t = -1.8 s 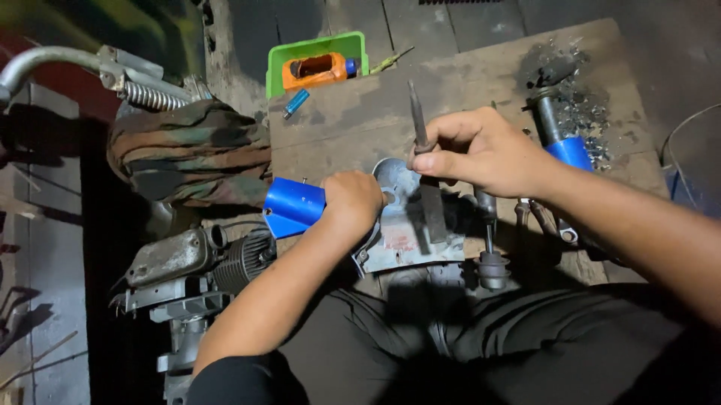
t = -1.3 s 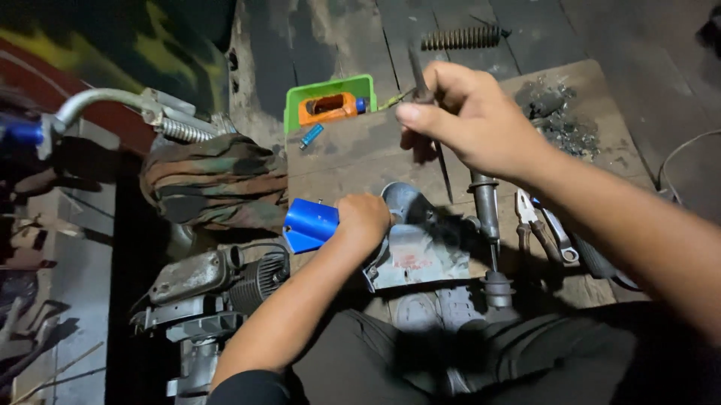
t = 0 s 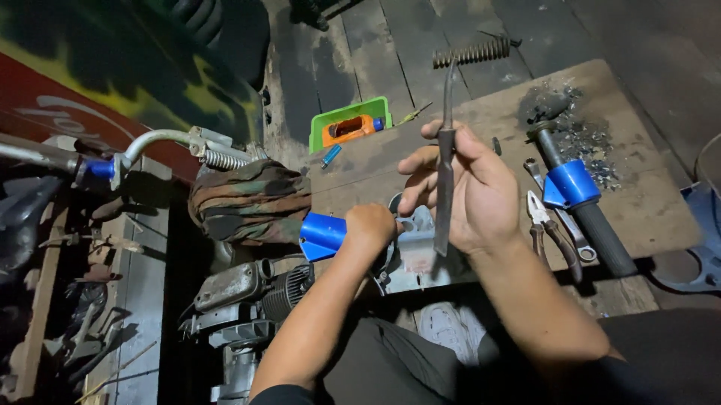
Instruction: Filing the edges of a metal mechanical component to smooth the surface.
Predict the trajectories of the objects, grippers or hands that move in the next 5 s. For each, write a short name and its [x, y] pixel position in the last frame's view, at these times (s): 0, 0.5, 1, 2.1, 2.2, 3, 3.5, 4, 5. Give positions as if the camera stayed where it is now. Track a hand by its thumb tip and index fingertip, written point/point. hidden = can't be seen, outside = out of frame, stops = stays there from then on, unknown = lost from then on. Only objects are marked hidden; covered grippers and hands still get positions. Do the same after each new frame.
metal file with bent tang: [445, 163] [455, 164] [442, 175] [410, 182] [406, 186] [428, 166] [435, 143] [451, 168] [441, 181]
left hand: [401, 225]/[377, 224] [401, 225]/[378, 226] [395, 219]/[379, 226] [385, 214]/[380, 226] [388, 216]/[380, 227] [387, 214]/[377, 224] [394, 222]/[374, 225] [384, 215]/[374, 222] [384, 217]/[374, 225]
right hand: [467, 134]/[430, 131] [477, 127]/[436, 137] [462, 153]/[415, 163] [387, 191]/[394, 168] [383, 190]/[385, 167] [420, 166]/[403, 149] [439, 145]/[409, 134] [473, 133]/[416, 131] [451, 164]/[428, 200]

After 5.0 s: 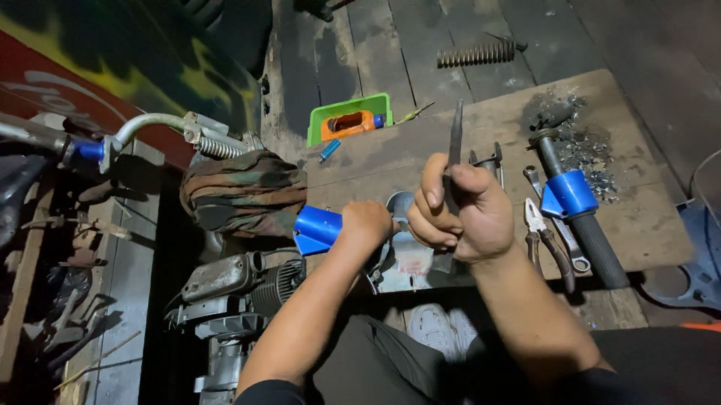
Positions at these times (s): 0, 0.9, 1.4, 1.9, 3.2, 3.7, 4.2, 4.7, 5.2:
metal file with bent tang: [452, 180] [396, 184] [415, 211] [437, 175] [426, 206] [410, 218] [415, 212] [407, 222] [412, 215]
left hand: [387, 215]/[376, 223] [382, 216]/[370, 227] [370, 210]/[368, 223] [375, 215]/[368, 224] [372, 212]/[367, 222] [379, 216]/[367, 224] stops
right hand: [462, 164]/[437, 198] [390, 177]/[394, 184] [424, 209]/[415, 210] [423, 167]/[428, 179] [443, 198]/[443, 200] [430, 212]/[432, 215] [433, 204]/[437, 209] [426, 217]/[425, 220] [428, 207]/[434, 214]

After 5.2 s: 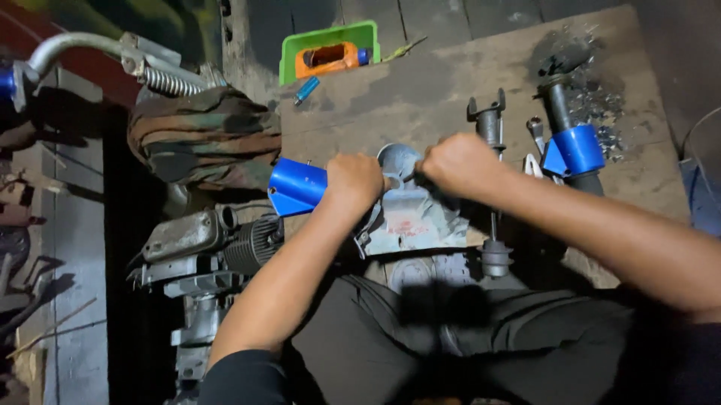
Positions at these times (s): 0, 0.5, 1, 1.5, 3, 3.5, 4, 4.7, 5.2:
metal file with bent tang: [415, 172] [419, 171] [420, 173] [423, 172] [420, 171] [414, 180] [419, 172] [431, 173] [429, 171]
left hand: [379, 177]/[368, 179] [380, 178]/[366, 179] [384, 179]/[367, 181] [382, 177]/[369, 181] [376, 173]/[368, 180] [373, 176]/[367, 183] [376, 179]/[369, 191] [380, 192]/[362, 209] [383, 193]/[352, 204]
right hand: [434, 163]/[440, 171] [444, 162]/[446, 168] [442, 164]/[448, 171] [447, 162]/[452, 168] [442, 165]/[447, 168] [433, 170]/[435, 175] [440, 167]/[442, 171] [457, 166]/[455, 169] [454, 164]/[455, 169]

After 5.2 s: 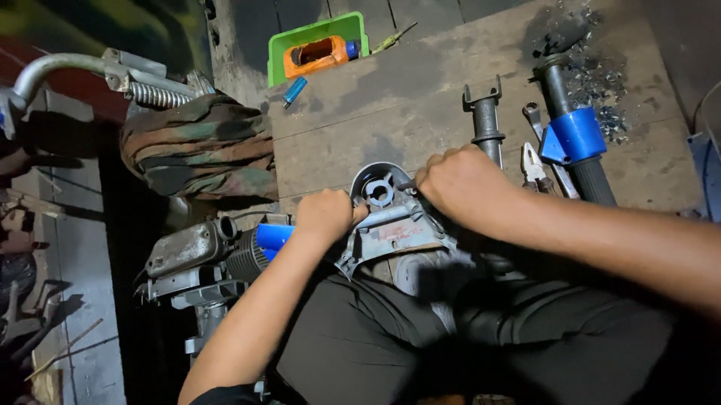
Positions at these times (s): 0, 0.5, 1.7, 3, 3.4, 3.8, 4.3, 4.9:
left hand: [368, 206]/[338, 216] [369, 202]/[341, 217] [372, 229]/[338, 222] [376, 237]/[343, 223] [374, 235]/[343, 223] stops
right hand: [437, 176]/[438, 180] [426, 177]/[435, 190] [406, 194]/[418, 192] [414, 181]/[433, 197] [415, 184]/[432, 196] [410, 190]/[430, 202] [410, 190]/[428, 203] [411, 189]/[425, 206]

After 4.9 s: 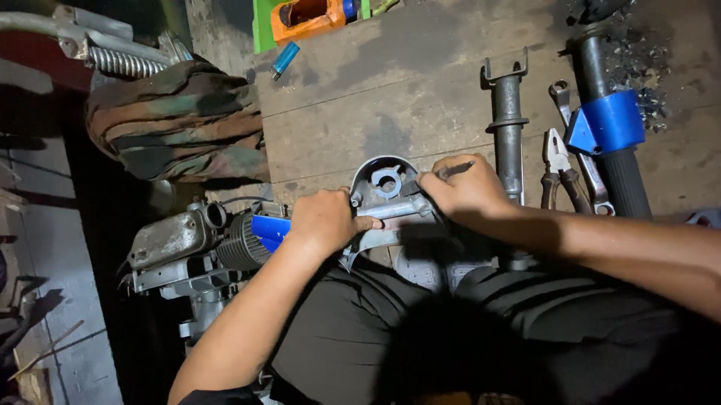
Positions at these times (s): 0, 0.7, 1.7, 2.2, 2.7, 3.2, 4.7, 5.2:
metal file with bent tang: [437, 175] [431, 180] [437, 166] [459, 169] [420, 188] [411, 186] hidden hidden
left hand: [376, 225]/[343, 207] [378, 223]/[343, 204] [386, 206]/[352, 184] [382, 216]/[348, 196] [379, 214]/[338, 188] [382, 215]/[340, 190] [385, 212]/[345, 191] [387, 211]/[347, 179]
right hand: [426, 178]/[441, 197] [423, 182]/[418, 173] [423, 177]/[430, 174] [446, 180]/[466, 162] [448, 184]/[439, 182] [431, 180]/[436, 183] [420, 180]/[431, 178] [417, 180]/[429, 178]

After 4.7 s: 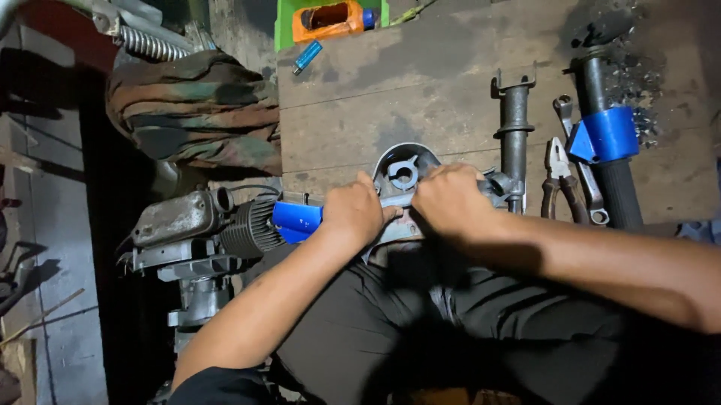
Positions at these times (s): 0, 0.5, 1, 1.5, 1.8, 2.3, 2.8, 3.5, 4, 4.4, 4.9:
metal file with bent tang: hidden hidden hidden [415, 173] [419, 172] [410, 174] [409, 174] [421, 198] [406, 193] [409, 200] [411, 202]
gray metal handlebar housing with blue end: [401, 202] [402, 204] [405, 203] [410, 202] [409, 196] [410, 198] [411, 196] [416, 194] [422, 185] [414, 188] [413, 187]
left hand: [396, 209]/[358, 187] [397, 209]/[360, 176] [406, 210]/[366, 179] [413, 208]/[375, 190] [410, 198]/[376, 184] [413, 198]/[380, 187] [407, 203]/[377, 177] [411, 198]/[376, 177] [407, 203]/[379, 182] stops
right hand: [434, 180]/[445, 179] [431, 179]/[443, 178] [437, 179]/[446, 183] [444, 164]/[448, 166] [447, 155]/[451, 159] [431, 168]/[439, 178] [430, 168]/[436, 179] [444, 182]/[452, 191] [421, 233]/[404, 225] [415, 206]/[423, 197] [413, 203]/[415, 196]

